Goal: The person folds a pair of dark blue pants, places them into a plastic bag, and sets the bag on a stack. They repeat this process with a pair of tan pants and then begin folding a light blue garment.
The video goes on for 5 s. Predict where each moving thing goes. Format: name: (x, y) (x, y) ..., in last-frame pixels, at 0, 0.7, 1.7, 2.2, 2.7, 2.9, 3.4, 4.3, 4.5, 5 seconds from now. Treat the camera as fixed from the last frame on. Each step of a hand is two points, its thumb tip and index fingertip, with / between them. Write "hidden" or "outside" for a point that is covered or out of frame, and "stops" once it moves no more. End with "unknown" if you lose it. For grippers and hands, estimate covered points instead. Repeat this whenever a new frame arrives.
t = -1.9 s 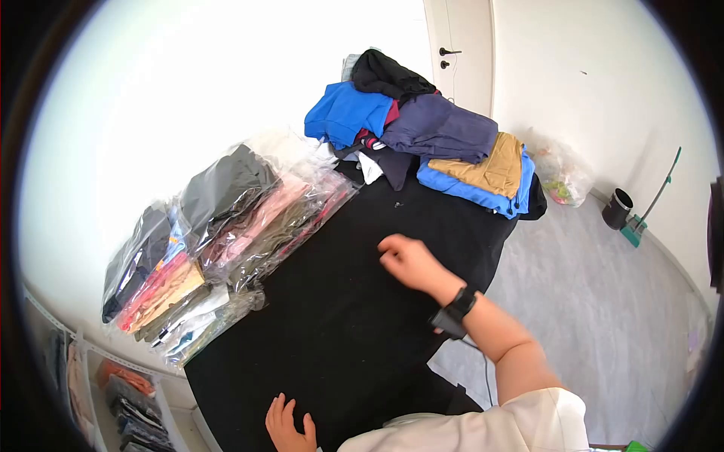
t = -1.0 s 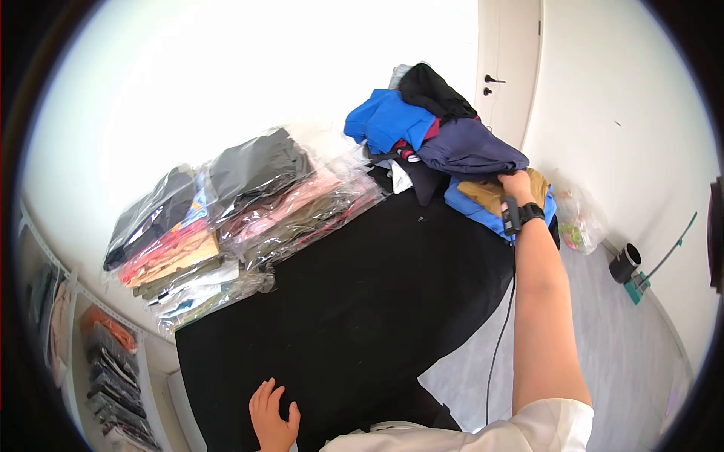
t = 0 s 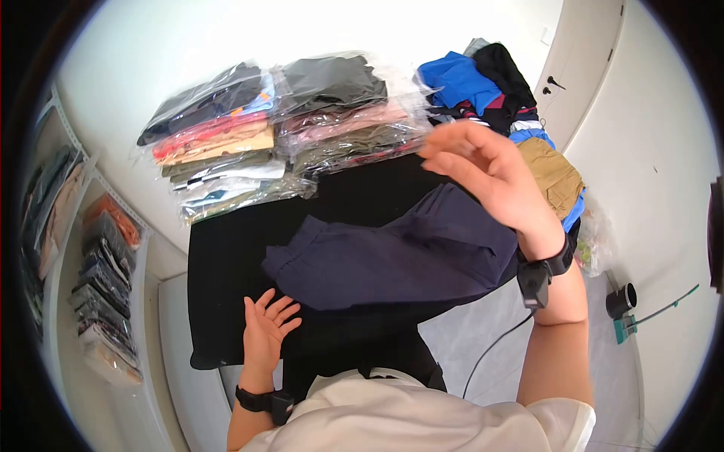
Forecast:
dark blue pants: (390, 260) (386, 262) (338, 259) (356, 250) (344, 231) (334, 255) (323, 267) (355, 258) (353, 255) (350, 270)
left hand: (246, 297)/(275, 289) (279, 267)/(277, 238) (206, 331)/(204, 312) (177, 290)/(176, 291) (142, 243)/(143, 243) (178, 303)/(177, 299) (189, 302)/(188, 305) (184, 299)/(178, 302) (179, 295)/(177, 288) (207, 286)/(196, 266)
right hand: (439, 160)/(429, 145) (477, 206)/(478, 198) (515, 203)/(514, 208) (527, 152)/(523, 151) (541, 156)/(534, 149) (531, 214)/(529, 205) (525, 223)/(525, 215) (514, 229)/(525, 227) (513, 226)/(524, 221) (444, 209)/(452, 191)

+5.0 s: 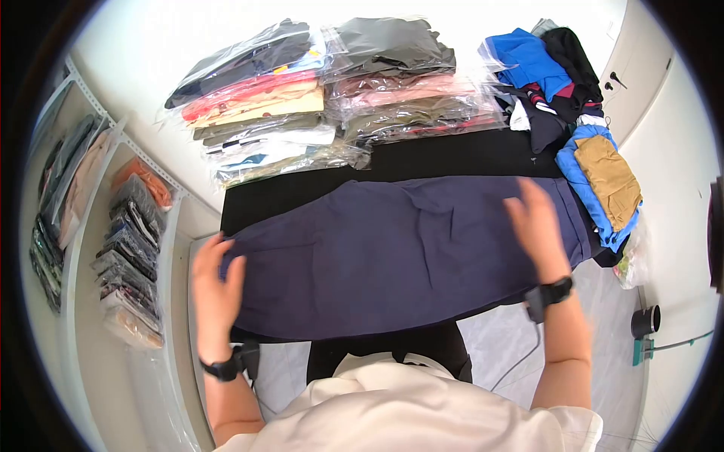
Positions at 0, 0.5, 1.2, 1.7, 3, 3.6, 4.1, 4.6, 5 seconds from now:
dark blue pants: (390, 254) (390, 254) (399, 256) (352, 252) (296, 281) (265, 287) (264, 281) (274, 278) (344, 278)
left hand: (238, 264)/(226, 242) (312, 274)/(303, 242) (315, 277)/(307, 249) (368, 286)/(359, 252) (308, 276)/(318, 244) (220, 298)/(223, 284) (212, 282)/(210, 283) (218, 282)/(211, 270) (272, 285)/(262, 270)
right hand: (511, 203)/(521, 183) (502, 241)/(505, 218) (559, 222)/(564, 212) (401, 318)/(396, 282) (414, 220)/(392, 195) (301, 311)/(294, 275) (321, 274)/(333, 236) (355, 257)/(352, 216) (378, 283)/(362, 253)

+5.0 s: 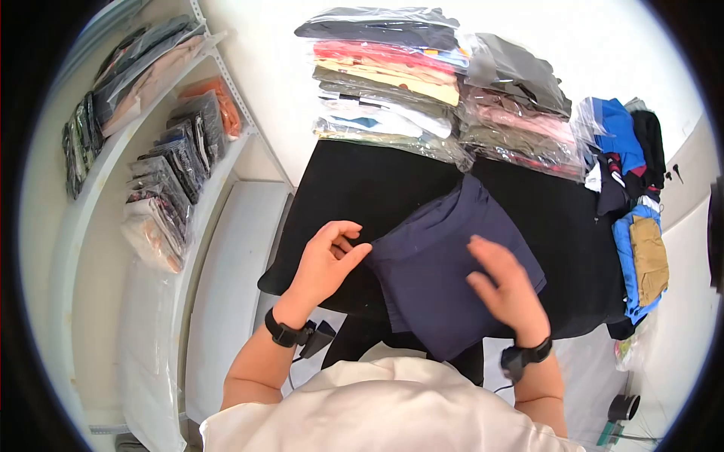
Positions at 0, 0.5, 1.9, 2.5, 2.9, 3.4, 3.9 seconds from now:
dark blue pants: (447, 266) (472, 259) (467, 260) (465, 259) (462, 257) (452, 256) (459, 255)
left hand: (364, 250)/(356, 231) (388, 254)/(385, 247) (465, 169)/(446, 172) (448, 179)/(437, 172) (377, 255)/(371, 247) (362, 211)/(356, 203) (410, 228)/(393, 203)
right hand: (475, 280)/(474, 248) (427, 312)/(427, 282) (532, 261)/(539, 251) (536, 262)/(539, 265) (536, 261)/(538, 262) (530, 274)/(538, 267) (507, 282)/(511, 262)

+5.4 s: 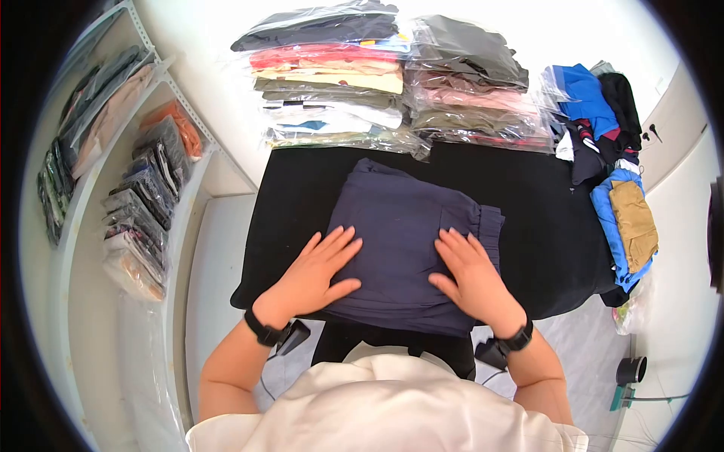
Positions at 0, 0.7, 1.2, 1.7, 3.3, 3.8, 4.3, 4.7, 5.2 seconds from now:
dark blue pants: (407, 246) (401, 244) (482, 213) (526, 255) hidden hidden hidden (536, 254) (536, 254)
clear plastic bag: hidden hidden hidden hidden (133, 363) (126, 341) (118, 313) (178, 233) (299, 264)
left hand: (354, 285)/(356, 240) (342, 304)/(347, 286) (433, 184)/(436, 172) (490, 321)/(502, 304) unknown
right hand: (433, 280)/(440, 243) (447, 325)/(434, 286) (548, 223)/(542, 194) (581, 305)/(581, 273) unknown

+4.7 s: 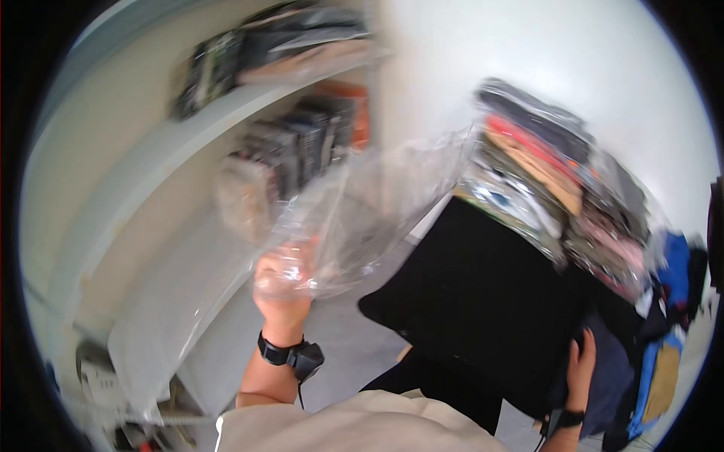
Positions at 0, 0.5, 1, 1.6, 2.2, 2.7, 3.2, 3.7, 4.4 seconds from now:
dark blue pants: (605, 367) (605, 367) (605, 367) (605, 367) (596, 374) (591, 390) (600, 390) (612, 378) (569, 400)
clear plastic bag: (356, 215) (451, 307) (513, 294) (505, 308) (505, 308) (505, 308) (502, 308) (498, 301) (483, 293)
left hand: (280, 272)/(285, 279) (453, 251)/(443, 265) (421, 228)/(442, 240) (412, 254)/(395, 231) (480, 302)/(486, 288) (546, 402)/(563, 395) (538, 381)/(540, 365) (524, 369)/(524, 365) (489, 358)/(507, 344)
right hand: (576, 345)/(585, 331) (546, 332)/(559, 298) (576, 341)/(574, 340) (599, 346)/(612, 329) (603, 354)/(612, 335) (569, 410)/(588, 395) (595, 407)/(606, 380) (613, 392)/(623, 369) (573, 397)/(563, 373)

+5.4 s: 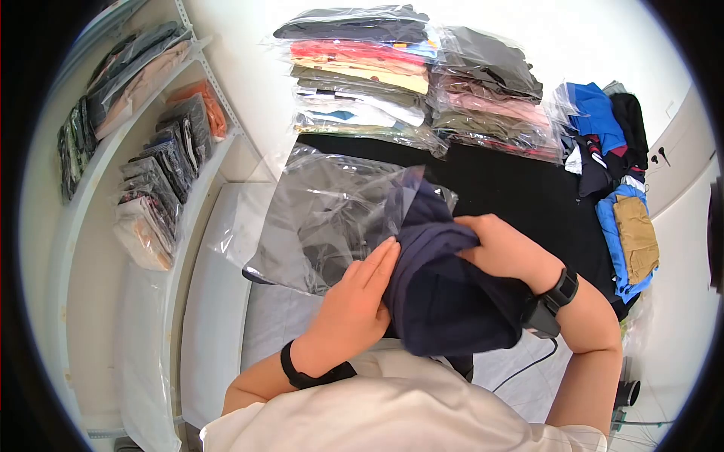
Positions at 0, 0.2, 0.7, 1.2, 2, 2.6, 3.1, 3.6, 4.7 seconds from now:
dark blue pants: (450, 277) (437, 255) (424, 261) (408, 243) (409, 203) (418, 205) (390, 225) (408, 237) (397, 239)
clear plastic bag: (328, 220) (318, 223) (312, 227) (309, 215) (394, 197) (433, 213) (402, 232) (407, 234) (398, 243)
left hand: (373, 302)/(392, 244) (373, 297)/(391, 240) (372, 295)/(382, 237) (385, 314)/(428, 281) (409, 338)/(425, 307) (417, 271)/(438, 263) (378, 297)/(384, 302) (393, 247)/(392, 213) (386, 290)/(384, 255)
right hand: (459, 253)/(450, 230) (449, 240)/(447, 211) (418, 334)/(410, 277) (443, 282)/(425, 243) (435, 240)/(427, 212) (436, 205)/(429, 175) (396, 282)/(396, 240) (395, 205)/(389, 174) (389, 256)/(400, 213)

